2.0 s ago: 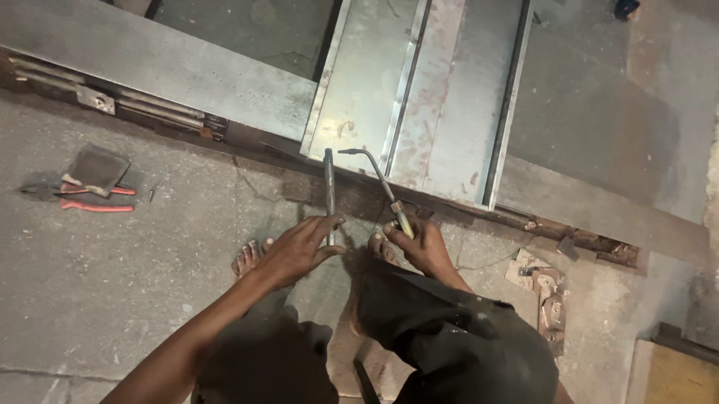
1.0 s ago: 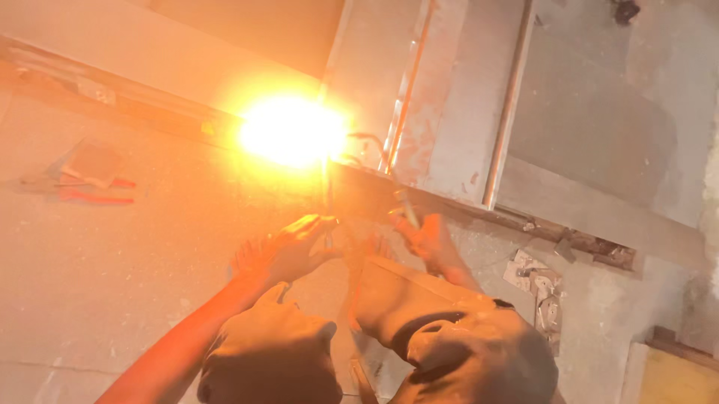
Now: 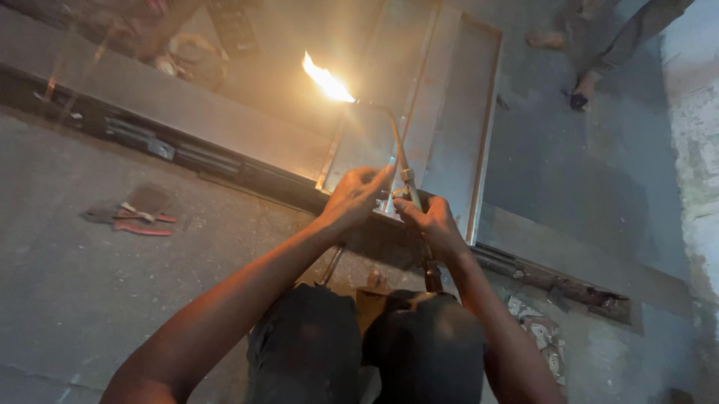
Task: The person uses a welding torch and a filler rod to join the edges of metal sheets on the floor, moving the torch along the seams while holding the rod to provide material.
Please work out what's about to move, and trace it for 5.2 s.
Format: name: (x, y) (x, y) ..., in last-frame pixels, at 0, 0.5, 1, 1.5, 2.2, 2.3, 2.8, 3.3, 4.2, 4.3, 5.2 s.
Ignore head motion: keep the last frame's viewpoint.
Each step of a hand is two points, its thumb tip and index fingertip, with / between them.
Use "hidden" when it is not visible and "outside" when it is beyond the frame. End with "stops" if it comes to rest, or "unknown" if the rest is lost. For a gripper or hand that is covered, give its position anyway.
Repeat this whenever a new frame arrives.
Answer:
gas welding torch: (408, 177) (408, 176) (416, 171) (428, 172) (428, 174) (430, 175) (431, 174) (420, 178) (403, 186) (405, 183) (388, 187)
left hand: (388, 171)/(384, 179) (371, 92)/(396, 105) (424, 104)/(419, 122) (440, 170)/(426, 183) (417, 129)/(419, 134) (408, 96)/(425, 102) (424, 183)/(412, 198) (409, 189)/(410, 191) (394, 195)/(395, 199) (391, 200)/(382, 198) outside
right hand: (398, 201)/(404, 216) (395, 197)/(394, 210) (404, 201)/(403, 206) (412, 198)/(406, 195) (416, 200)/(414, 203) (419, 203)/(415, 207) (419, 200)/(414, 201) (428, 195)/(417, 186) (407, 200)/(399, 192) (401, 201)/(397, 203) (382, 214)/(386, 217)

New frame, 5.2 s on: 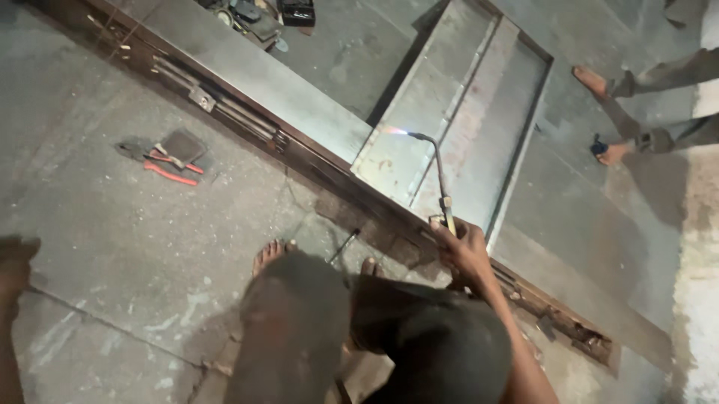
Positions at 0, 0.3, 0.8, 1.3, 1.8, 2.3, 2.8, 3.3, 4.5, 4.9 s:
gas welding torch: (445, 202) (437, 175) (336, 188) (283, 211) (280, 218) (267, 223) (266, 226) (267, 226) (268, 230) (370, 191)
thin filler rod: hidden hidden hidden (104, 282) (139, 272) (158, 271) (163, 270) (166, 271) (169, 273) (186, 242)
left hand: (25, 237)/outside outside (54, 283)/(47, 271) (89, 302)/(96, 286) (153, 267)/(156, 258) (175, 262)/(176, 255) (179, 261)/(179, 253) (179, 262)/(181, 254) (175, 265)/(175, 258) (10, 201)/(29, 195)
right hand: (433, 226)/(433, 230) (431, 203)/(430, 206) (330, 213)/(343, 216) (278, 234)/(292, 230) (279, 239)/(297, 237) (267, 238)/(277, 238) (266, 242)/(276, 243) (268, 243)/(278, 243) (271, 245)/(278, 242) (367, 219)/(373, 219)

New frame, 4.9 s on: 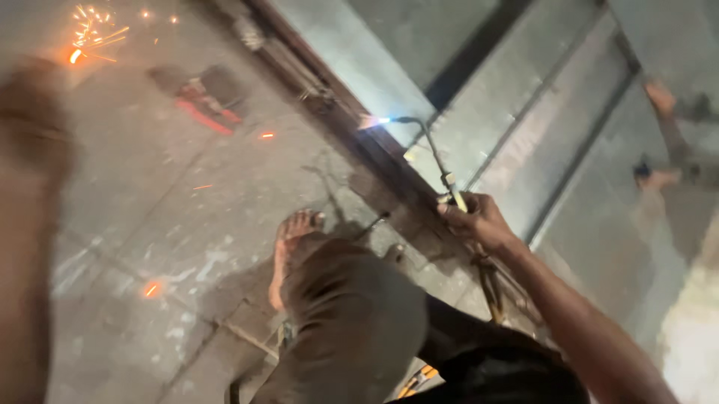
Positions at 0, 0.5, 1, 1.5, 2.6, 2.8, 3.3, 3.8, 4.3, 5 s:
gas welding torch: (448, 180) (480, 257) (473, 260) (474, 264) (464, 262) stops
thin filler rod: (249, 198) (327, 158) (320, 244) (317, 248) (316, 261) (317, 263) (322, 264) (332, 262) (328, 263) (322, 265)
left hand: (63, 112)/(83, 105) (337, 152)/(344, 159) (361, 222)/(376, 213) (373, 219)/(386, 211) (361, 220)/(378, 217) (365, 220)/(379, 216) (373, 225)/(387, 219) (380, 223)/(394, 216) (372, 232)/(387, 220) (372, 230)/(385, 221)
right hand: (439, 212)/(440, 209) (467, 288)/(472, 282) (468, 285)/(471, 279) (464, 291)/(465, 277) (461, 283)/(462, 277) (459, 285)/(460, 282) (458, 285)/(460, 276) stops

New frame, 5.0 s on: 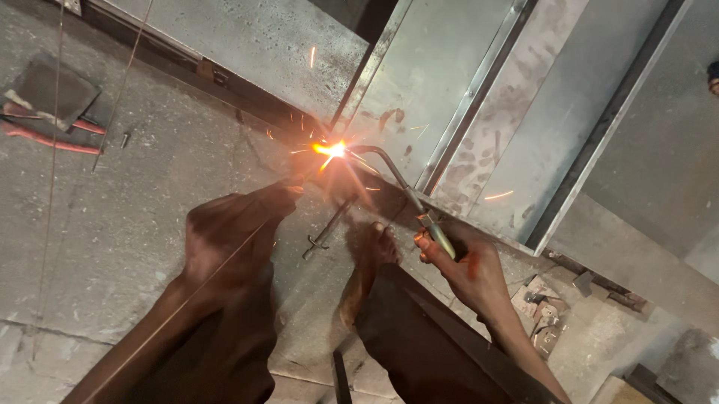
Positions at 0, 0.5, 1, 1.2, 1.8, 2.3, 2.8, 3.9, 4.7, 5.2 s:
thin filler rod: (212, 274) (208, 275) (203, 274) (202, 277) (200, 278) (206, 281) (203, 282) (193, 280) (199, 280) (192, 274)
left hand: (281, 212)/(290, 199) (283, 210)/(290, 200) (281, 210)/(286, 199) (280, 208)/(286, 197) (286, 209)/(284, 192) (284, 210)/(285, 199) (280, 213)/(281, 205) (275, 208)/(273, 195) (281, 211)/(280, 199) (257, 203)/(261, 196)

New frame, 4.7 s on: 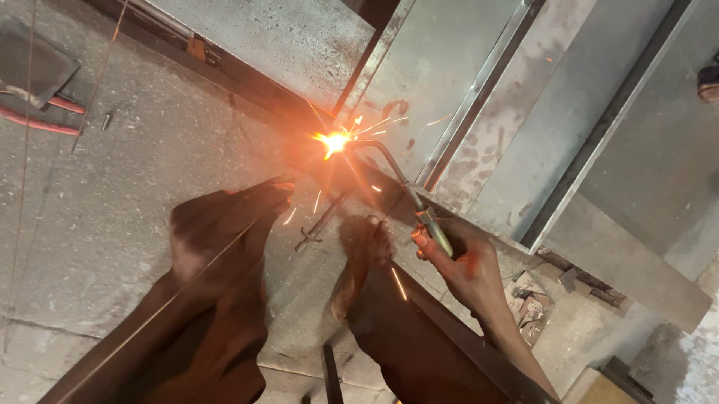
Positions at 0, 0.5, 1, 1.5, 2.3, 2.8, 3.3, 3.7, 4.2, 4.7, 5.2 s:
gas welding torch: (425, 217) (441, 209) (425, 211) (422, 214) (421, 215) (436, 208) (427, 212) (442, 206) (511, 271) (468, 299) (466, 314)
thin filler rod: (195, 275) (189, 270) (187, 271) (185, 275) (189, 278) (187, 274) (185, 271) (277, 126) (354, 6) (350, 105) (347, 212)
ribbed sheet metal panel: (501, 99) (501, 99) (501, 99) (501, 99) (501, 99) (501, 99) (501, 99) (501, 99) (463, 74) (507, 103) (490, 196)
left hand: (284, 203)/(284, 190) (259, 194)/(264, 187) (268, 195)/(270, 187) (276, 197)/(276, 188) (279, 199)/(279, 191) (272, 196)/(273, 185) (256, 193)/(262, 190) (192, 136)/(207, 138) outside (432, 83)/(427, 88) (389, 216)/(402, 215)
right hand: (419, 239)/(421, 228) (431, 233)/(435, 217) (419, 234)/(422, 219) (417, 236)/(420, 227) (417, 237)/(417, 230) (428, 231)/(431, 217) (420, 236)/(423, 223) (435, 231)/(438, 219) (492, 289)/(497, 285) (458, 317)/(467, 308) (460, 323)/(472, 316)

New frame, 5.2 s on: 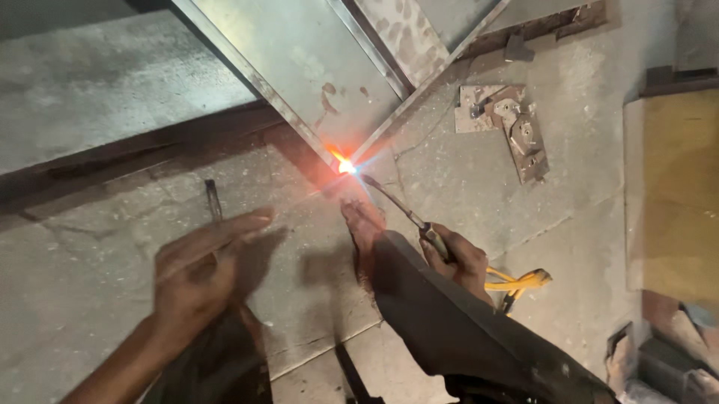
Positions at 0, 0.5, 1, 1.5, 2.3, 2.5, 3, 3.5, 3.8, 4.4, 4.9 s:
thin filler rod: (191, 264) (247, 268) (244, 280) (243, 283) (242, 287) stops
left hand: (245, 228)/(262, 213) (299, 226)/(307, 210) (300, 228)/(309, 211) (297, 228)/(310, 212) (297, 232)/(307, 212) (298, 232)/(307, 211) (299, 233)/(314, 210) (302, 228)/(311, 209) (301, 227)/(307, 207) (300, 228)/(309, 210) (302, 226)/(304, 203)
right hand: (425, 241)/(432, 226) (427, 233)/(433, 224) (425, 235)/(432, 224) (422, 235)/(429, 226) (417, 236)/(423, 224) (417, 236)/(422, 226) (419, 236)/(425, 227) (418, 235)/(425, 226) (422, 236)/(430, 227) (413, 240)/(419, 235) (419, 238)/(431, 230)

